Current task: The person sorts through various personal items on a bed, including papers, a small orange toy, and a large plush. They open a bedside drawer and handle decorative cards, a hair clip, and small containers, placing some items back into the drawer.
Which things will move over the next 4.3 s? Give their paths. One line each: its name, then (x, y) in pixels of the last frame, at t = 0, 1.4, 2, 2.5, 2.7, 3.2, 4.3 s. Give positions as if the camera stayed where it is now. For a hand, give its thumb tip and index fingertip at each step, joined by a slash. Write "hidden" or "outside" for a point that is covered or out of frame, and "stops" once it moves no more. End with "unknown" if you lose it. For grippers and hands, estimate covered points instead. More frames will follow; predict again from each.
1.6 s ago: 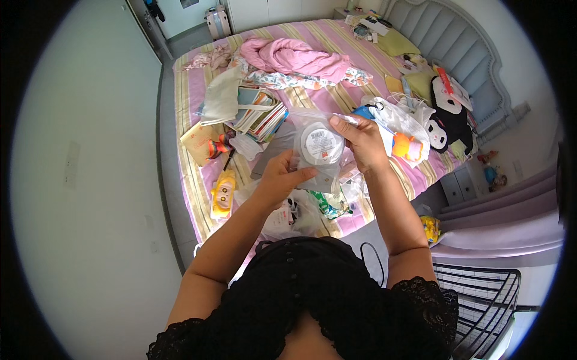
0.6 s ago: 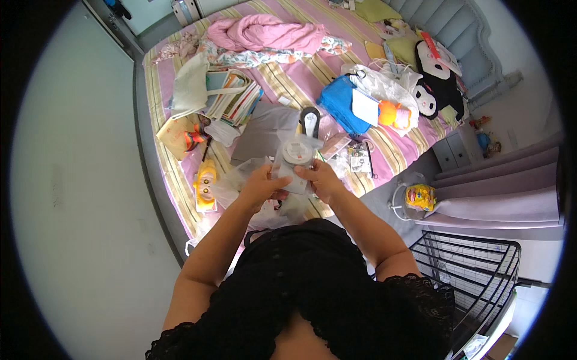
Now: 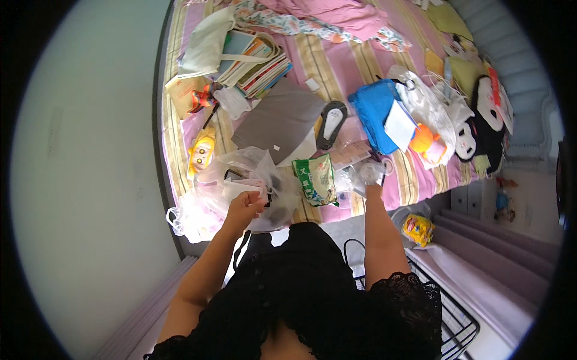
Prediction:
gray folded garment: (279, 121) (237, 156) (278, 12) (252, 8) stops
pink cosmetic tube: hidden (266, 119) (266, 119) (260, 130) (268, 131) (235, 142) (307, 167)
large white paper sheet: (305, 148) (305, 148) (305, 148) (305, 148) (305, 148) (305, 148) (284, 126)
left hand: (263, 201)/(260, 195) (237, 142)/(259, 141) (213, 160)/(227, 158) (224, 169)/(230, 167) (228, 168)/(233, 165) (221, 142)/(234, 137) (215, 192)/(212, 184)
right hand: (367, 188)/(372, 181) (276, 157)/(286, 109) outside (272, 128)/(266, 124) (277, 133)/(273, 130) (245, 164)/(241, 142) (312, 121)/(317, 121)

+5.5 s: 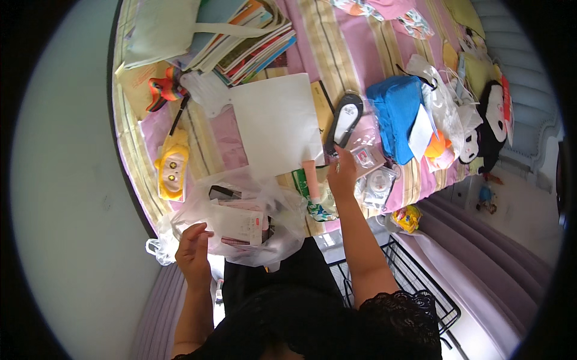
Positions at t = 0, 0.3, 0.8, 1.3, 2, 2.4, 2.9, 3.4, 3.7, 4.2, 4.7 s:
large white paper sheet: (278, 124) (265, 124) (310, 203) (264, 249) (284, 281) (314, 250) (235, 208) (221, 229) (231, 232) stops
translucent plastic bag of packaging: (243, 220) (243, 220) (243, 220) (243, 220) (243, 220) (243, 220) (251, 226) (237, 249) (226, 246) (221, 238) (215, 241)
yellow plush doll pouch: (172, 166) (172, 166) (172, 166) (172, 166) (172, 166) (172, 166) (172, 166) (172, 166) (174, 165) (212, 154) (187, 170)
left hand: (203, 236)/(204, 227) (203, 241)/(204, 233) (194, 252)/(170, 239) (212, 264)/(219, 236) (275, 280)/(269, 253) (281, 246)/(273, 238) (189, 229)/(182, 216) (207, 289)/(211, 271) (193, 270)/(194, 261) (188, 257)/(189, 248) (168, 197)/(166, 192)
right hand: (329, 163)/(335, 147) (302, 127)/(308, 123) (374, 214)/(372, 219) (333, 238)/(321, 222) (322, 230)/(302, 210) (342, 233)/(346, 202) (254, 211)/(263, 200) (248, 258)/(246, 246) (163, 182)/(148, 181) (203, 177)/(203, 168) (213, 112)/(227, 91)

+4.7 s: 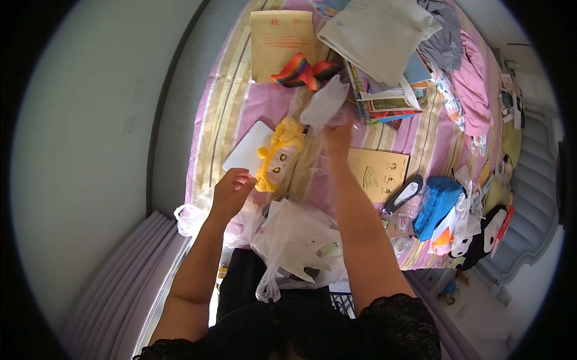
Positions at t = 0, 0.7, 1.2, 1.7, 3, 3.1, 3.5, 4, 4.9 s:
translucent plastic bag of packaging: (298, 247) (298, 247) (298, 247) (337, 244) (309, 267) (307, 267) (307, 267) (307, 267) (325, 267)
white insole-shaped card: (325, 102) (319, 132) (342, 143) (359, 130) (298, 124) stops
large clear plastic sleeve: (332, 121) (305, 153) (361, 172) (426, 159) (375, 129) (370, 147) (351, 179) (355, 190) hidden
small white plastic bag: (203, 216) (203, 216) (203, 216) (203, 216) (203, 216) (203, 216) (226, 227) (201, 188) (284, 71)
left hand: (253, 180)/(247, 172) (264, 143)/(246, 128) (281, 155)/(266, 142) (317, 226)/(299, 178) (296, 277)/(278, 256) (278, 269)/(256, 253) (279, 259)/(267, 253) (260, 211)/(253, 204) (288, 270)/(286, 268)
right hand: (325, 126)/(344, 117) (300, 163)/(315, 138) (388, 181)/(401, 163) (458, 200)/(482, 186) (432, 183)/(430, 181) (417, 184)/(416, 184) (390, 200)/(388, 205) (395, 215)/(393, 216) (322, 260)/(339, 234)

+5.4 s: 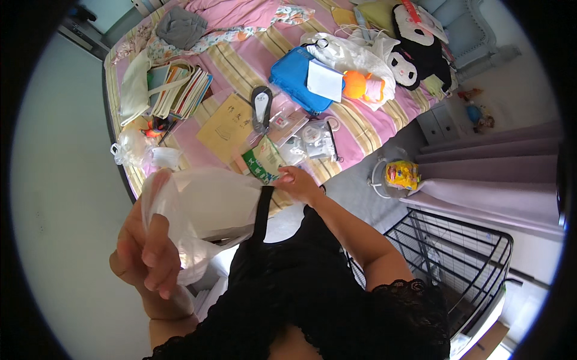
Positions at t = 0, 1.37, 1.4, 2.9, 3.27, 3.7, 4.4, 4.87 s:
translucent plastic bag of packaging: (207, 216) (378, 105) stops
orange plush toy: (363, 86) (363, 86) (363, 86) (377, 63) (392, 63) (386, 72) (389, 50) (283, 35)
left hand: (117, 242)/(166, 179) (354, 109)/(344, 112) (355, 110)/(345, 114) (390, 62)/(378, 56) (402, 62)/(390, 55) (401, 61)/(391, 62) (367, 106)/(351, 104) (391, 80)/(374, 73)
right hand: (274, 186)/(281, 167) (389, 97)/(385, 97) (388, 93)/(385, 93) (402, 46)/(383, 36) (412, 41)/(402, 26) (402, 51)/(387, 53) (395, 43)/(396, 41) (333, 39)/(335, 39)

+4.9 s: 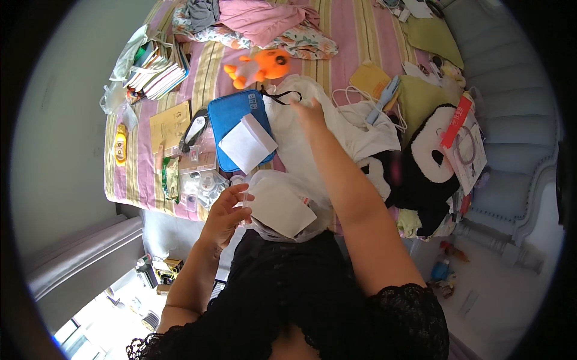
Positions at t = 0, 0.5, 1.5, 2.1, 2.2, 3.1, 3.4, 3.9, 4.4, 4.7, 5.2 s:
white garment: (311, 130) (312, 128) (333, 105) (361, 110) (348, 118) (214, 19) stops
small black and white Kuromi plush: (382, 175) (382, 175) (382, 175) (382, 175) (382, 175) (363, 172) (344, 178) (274, 15) (311, 70) (300, 12) (300, 12)
small clear plastic wrapper: hidden hidden hidden hidden hidden hidden hidden (348, 108) (348, 127) (324, 191) hidden
left hand: (250, 211)/(247, 187) (255, 201)/(253, 184) (294, 95)/(292, 70) (384, 174)/(385, 118) (388, 124)/(386, 102) (316, 147)/(316, 139) (348, 154)/(338, 162) (260, 15)/(273, 13) (359, 51)/(367, 43) (272, 86)/(281, 60) (287, 199)/(293, 197)
right hand: (293, 103)/(313, 102) (342, 139)/(342, 138) (430, 85)/(427, 88) (410, 89)/(394, 88) (378, 111)/(369, 97) (375, 187)/(374, 191) (363, 198)/(359, 202) (359, 188)/(351, 189) (370, 119)/(370, 105) (347, 180)/(346, 173) (268, 210)/(265, 205)

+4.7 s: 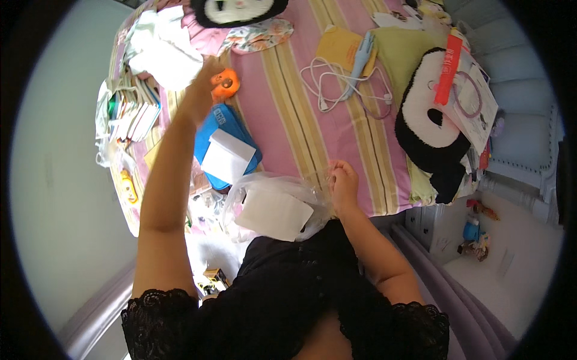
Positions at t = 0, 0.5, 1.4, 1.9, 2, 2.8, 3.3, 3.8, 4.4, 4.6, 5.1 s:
translucent plastic bag of packaging: (274, 209) (284, 208) (326, 156) (324, 154) (322, 153) (331, 153) stops
clear document pouch with red zipper: (465, 91) (465, 91) (472, 99) (460, 92) (459, 91) (455, 92) (451, 98) (458, 97) (366, 45) (307, 51) (319, 58)
purple and white flat package: hidden hidden (505, 93) (493, 82) (493, 81) (489, 97) (503, 128) (468, 109) (374, 53) (309, 58) (296, 63)
purple ring hoop: (466, 94) (466, 94) (468, 96) (453, 89) (452, 88) (432, 88) (439, 106) (436, 100) (326, 49) (272, 65) hidden
left hand: (223, 99)/(223, 70) (256, 218)/(266, 212) (267, 135)/(268, 133) (287, 146)/(270, 136) (290, 145)/(258, 127) (445, 91)/(424, 75) (440, 105)/(433, 95) (441, 99)/(429, 97) (334, 68)/(329, 58) (276, 79)/(268, 73) (328, 96)/(322, 80)
right hand: (331, 171)/(329, 164) (268, 214)/(265, 209) (472, 142)/(484, 143) (474, 132)/(469, 134) (476, 127)/(470, 130) (459, 109)/(468, 99) (499, 130)/(498, 132) (467, 123)/(481, 123) (383, 84)/(394, 76) (332, 91)/(340, 76) (399, 173)/(397, 167)

